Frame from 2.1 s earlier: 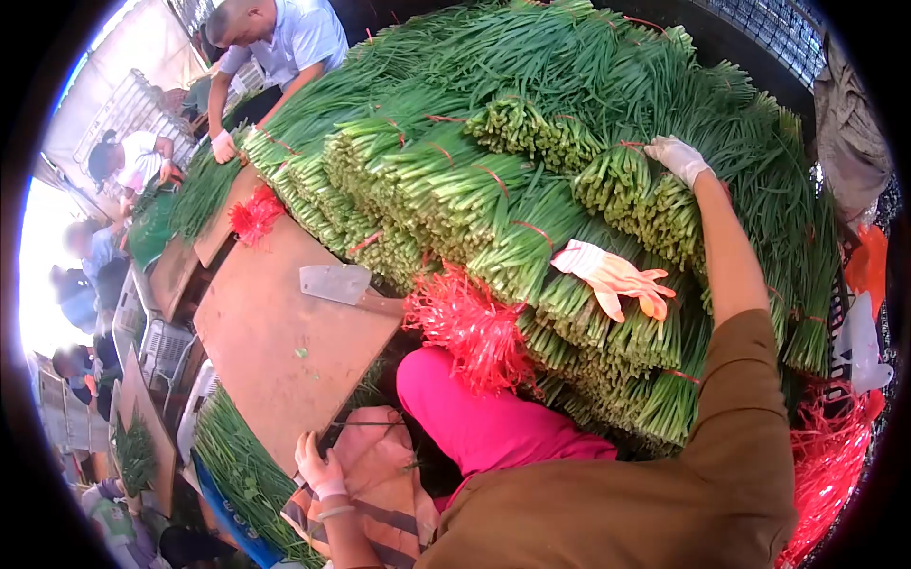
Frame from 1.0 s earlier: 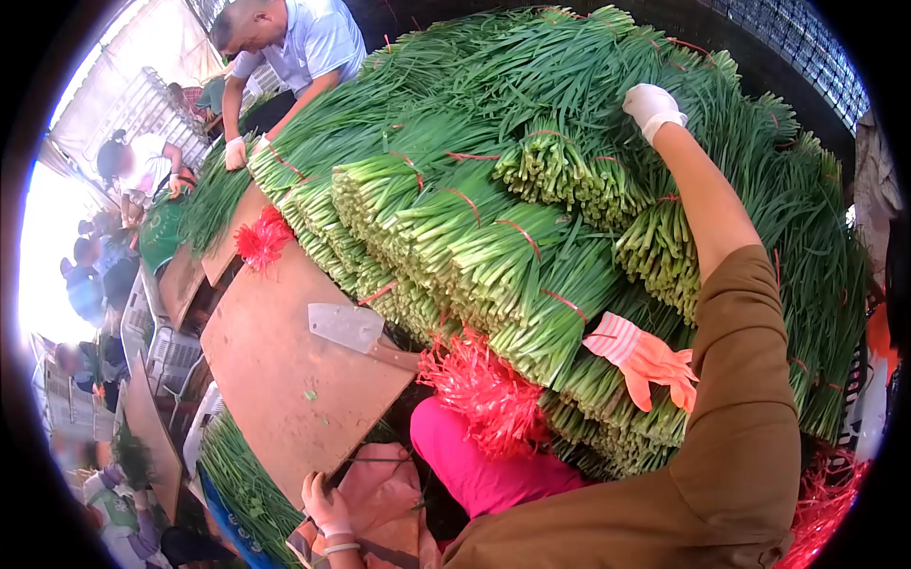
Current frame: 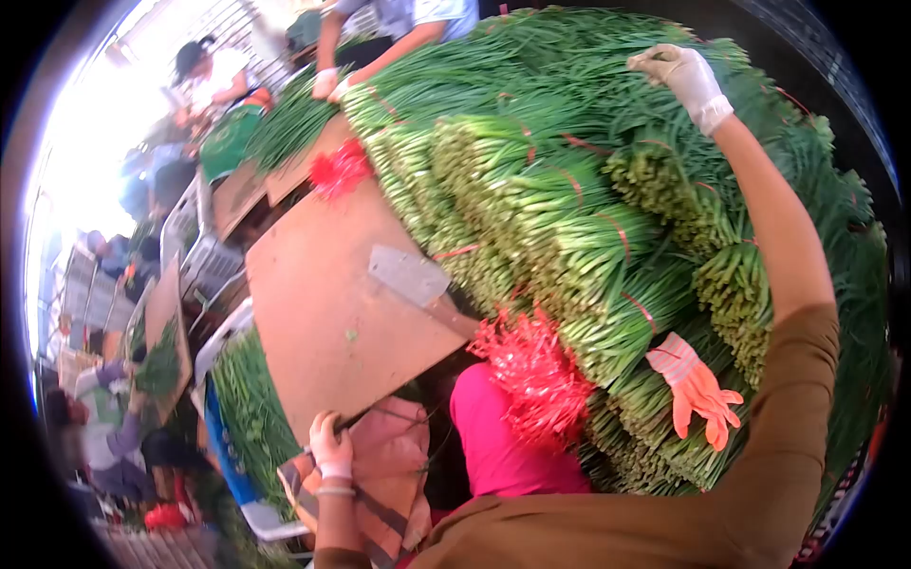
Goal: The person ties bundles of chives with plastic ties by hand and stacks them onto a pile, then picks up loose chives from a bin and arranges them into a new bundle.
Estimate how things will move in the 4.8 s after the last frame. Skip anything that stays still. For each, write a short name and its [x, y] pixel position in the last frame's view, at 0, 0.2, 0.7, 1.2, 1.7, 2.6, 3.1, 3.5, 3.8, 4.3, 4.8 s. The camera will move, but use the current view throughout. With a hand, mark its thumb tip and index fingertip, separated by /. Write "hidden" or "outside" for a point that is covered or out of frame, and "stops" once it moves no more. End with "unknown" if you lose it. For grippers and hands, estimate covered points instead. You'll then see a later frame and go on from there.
bunch of loose green chives: hidden hidden hidden hidden hidden [272, 450] [274, 459] [256, 479] [244, 506] [266, 416] [347, 417]
left hand: [344, 432]/[335, 416] [348, 436]/[335, 417] [290, 491]/[270, 473] [290, 518]/[279, 510] [263, 494]/[257, 496] [293, 468]/[272, 479] [303, 482]/[271, 488] [270, 500]/[278, 494] [263, 529]/[269, 518] [304, 479]/[316, 475] [374, 477]/[398, 465]
right hand: [641, 69]/[640, 73] [489, 288]/[487, 285] [412, 440]/[385, 434] [360, 378]/[336, 358] [336, 383]/[319, 355] [334, 380]/[316, 358] [339, 375]/[320, 358] [346, 369]/[324, 357] [346, 369]/[325, 356] [362, 404]/[344, 418] [415, 397]/[421, 395]

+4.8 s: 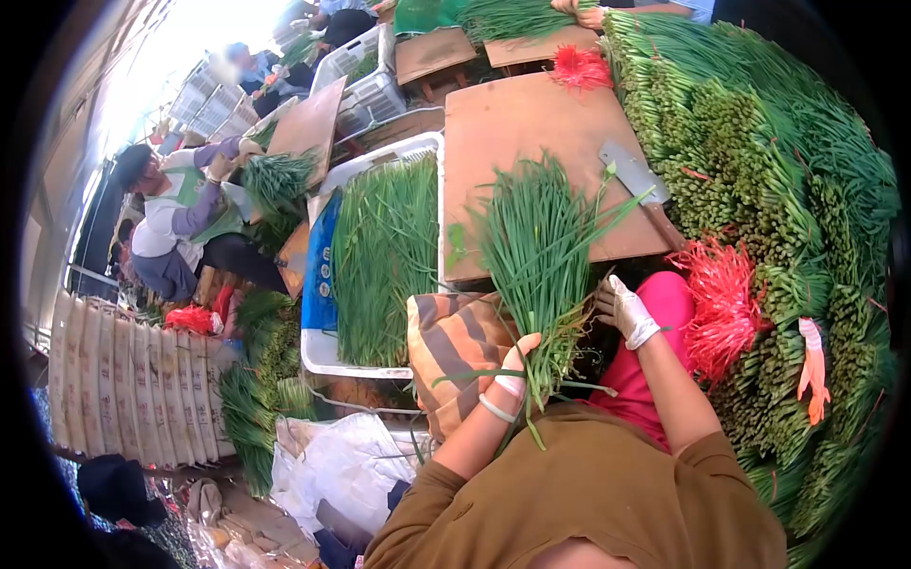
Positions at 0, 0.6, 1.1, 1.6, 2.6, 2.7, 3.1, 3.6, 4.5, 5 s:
bunch of loose green chives: [541, 263] [538, 268] [539, 270] [531, 269] [535, 265] [542, 268] [541, 275] [603, 267] [601, 149] [598, 148]
left hand: [536, 334]/[561, 333] [535, 342]/[561, 334] [548, 344]/[565, 343] [547, 348]/[562, 340] [545, 370]/[561, 332] [546, 376]/[564, 337] [548, 386]/[563, 347] [573, 377]/[570, 330] [480, 348]/[472, 317] [506, 336]/[479, 295]
right hand: [610, 275]/[599, 282] [633, 174]/[631, 173] [551, 320]/[566, 324] [571, 284]/[578, 309] [620, 236]/[617, 230] [636, 213]/[629, 207] [635, 226]/[611, 229] [592, 190]/[588, 191] [570, 92]/[573, 81] [562, 78]/[564, 72]

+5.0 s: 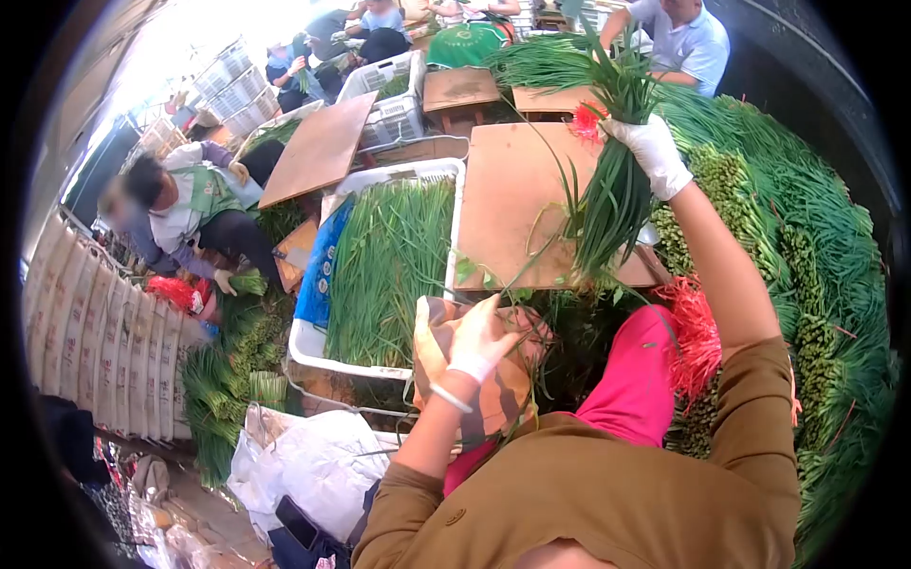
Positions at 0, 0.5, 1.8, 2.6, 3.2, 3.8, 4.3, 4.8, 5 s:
bunch of loose green chives: [619, 178] [579, 145] [438, 362] [426, 359] [437, 366] stops
left hand: [515, 335]/[495, 296] [589, 222]/[518, 184] [370, 321]/[381, 319] [351, 357]/[366, 341] [355, 352]/[365, 344] [351, 365]/[358, 355] [359, 355]/[361, 344] [360, 354]/[366, 342] [353, 356]/[360, 344]
right hand: [603, 122]/[604, 119] [560, 109]/[561, 108] [505, 354]/[492, 361] [579, 309]/[570, 309] [540, 381]/[541, 383] [599, 302]/[597, 299] [535, 299]/[530, 299] [529, 357]/[516, 349] [542, 358]/[545, 353]

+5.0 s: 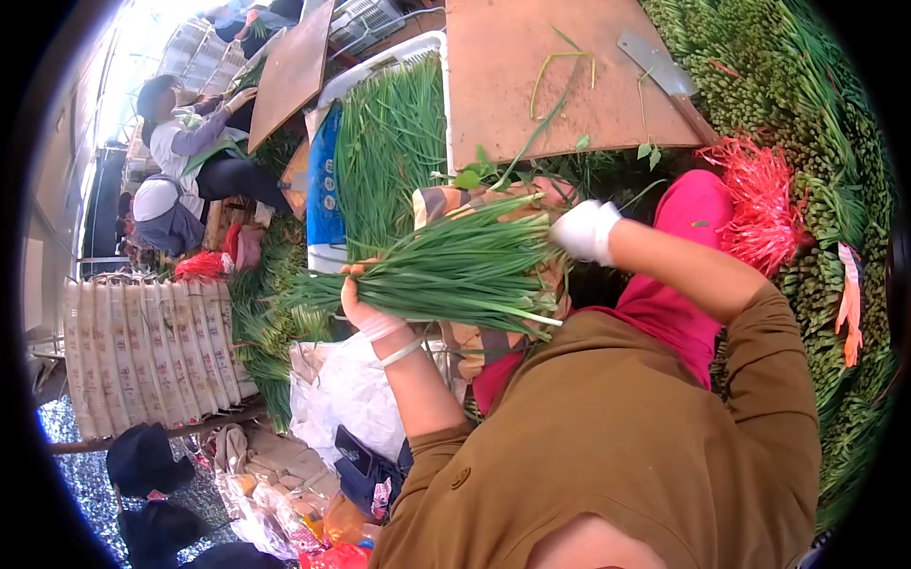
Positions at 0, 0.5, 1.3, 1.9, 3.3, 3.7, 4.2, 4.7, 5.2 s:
bunch of loose green chives: [441, 270] [451, 272] [452, 265] [456, 265] [449, 277] [446, 279] [445, 269] [454, 266] [460, 268]
left hand: [346, 284]/[350, 268] [358, 295]/[367, 281] [373, 294]/[389, 273] [365, 296]/[377, 277] [355, 291]/[366, 274] [357, 288]/[360, 276] [348, 283]/[349, 272] [365, 294]/[372, 280] [378, 290]/[388, 277]
right hand: [569, 241]/[572, 235] [561, 179]/[555, 185] [583, 198]/[569, 207] [539, 219]/[521, 208] [537, 266]/[533, 262] [548, 207]/[525, 214] [560, 206]/[542, 201] [558, 247]/[546, 230] [602, 163]/[595, 169]

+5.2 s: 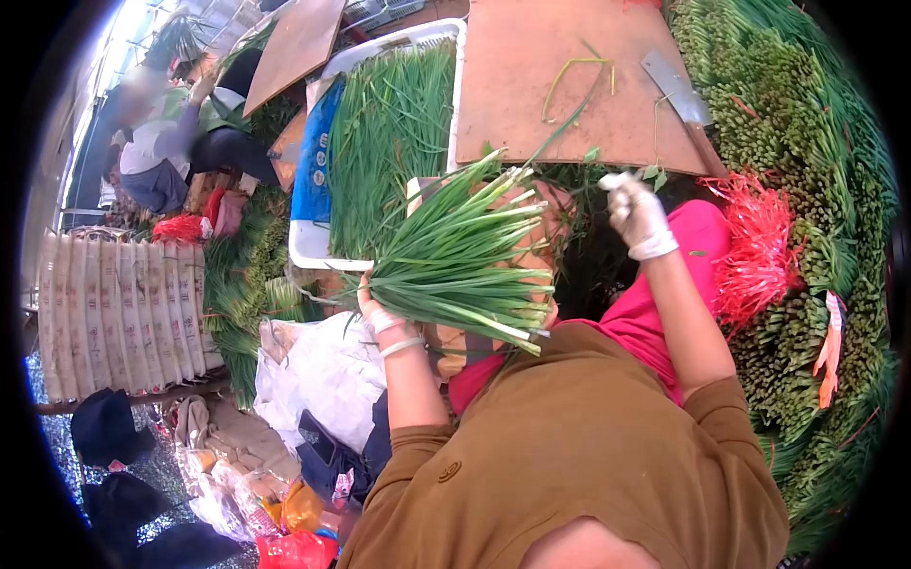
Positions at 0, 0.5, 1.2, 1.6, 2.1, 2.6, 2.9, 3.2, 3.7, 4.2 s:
bunch of loose green chives: [448, 263] [446, 263] [364, 273] [297, 279] [332, 258] [388, 253] [413, 170] [476, 112] outside outside
left hand: [361, 276]/[373, 264] [344, 270]/[348, 261] [274, 307]/[281, 296] [198, 321]/[189, 310] [199, 277]/[187, 264] [300, 232]/[284, 208] [441, 164]/[429, 134] [538, 127]/[532, 105] outside outside
right hand: [612, 178]/[603, 184] [550, 200]/[541, 200] [526, 200]/[528, 172] [541, 282]/[531, 261] [578, 292]/[572, 270] [623, 159]/[615, 135] [488, 268]/[498, 102] [522, 249]/[562, 79] [577, 22]/outside outside

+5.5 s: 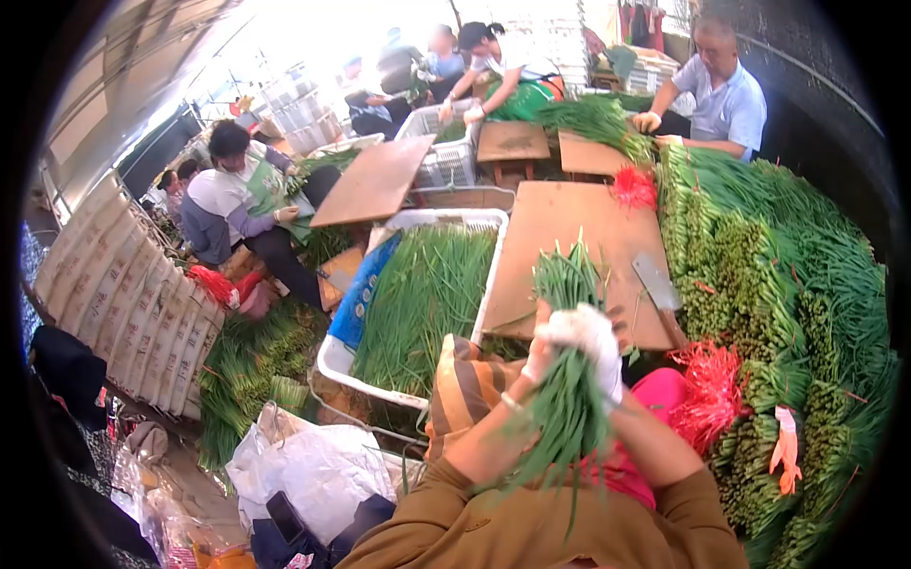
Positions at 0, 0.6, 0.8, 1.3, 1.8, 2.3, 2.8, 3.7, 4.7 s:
bunch of loose green chives: [569, 356] [450, 322] [436, 327] [427, 316] [425, 316] [459, 258] [395, 184] [411, 202] [407, 301]
left hand: [538, 318]/[543, 301] [446, 317]/[467, 311] [429, 324]/[455, 318] [438, 349]/[455, 336] [438, 340]/[451, 330] [471, 254]/[468, 239] [414, 178]/[432, 151] [410, 231]/[401, 201] [423, 313]/[425, 290]
right hand: [555, 350]/[548, 334] [534, 256]/[486, 170] [505, 227]/[474, 177] [524, 229]/[521, 200] [606, 202]/[600, 200] [492, 296]/[488, 277] [571, 363]/[569, 356] [558, 404]/[555, 372] [439, 226]/[440, 222]

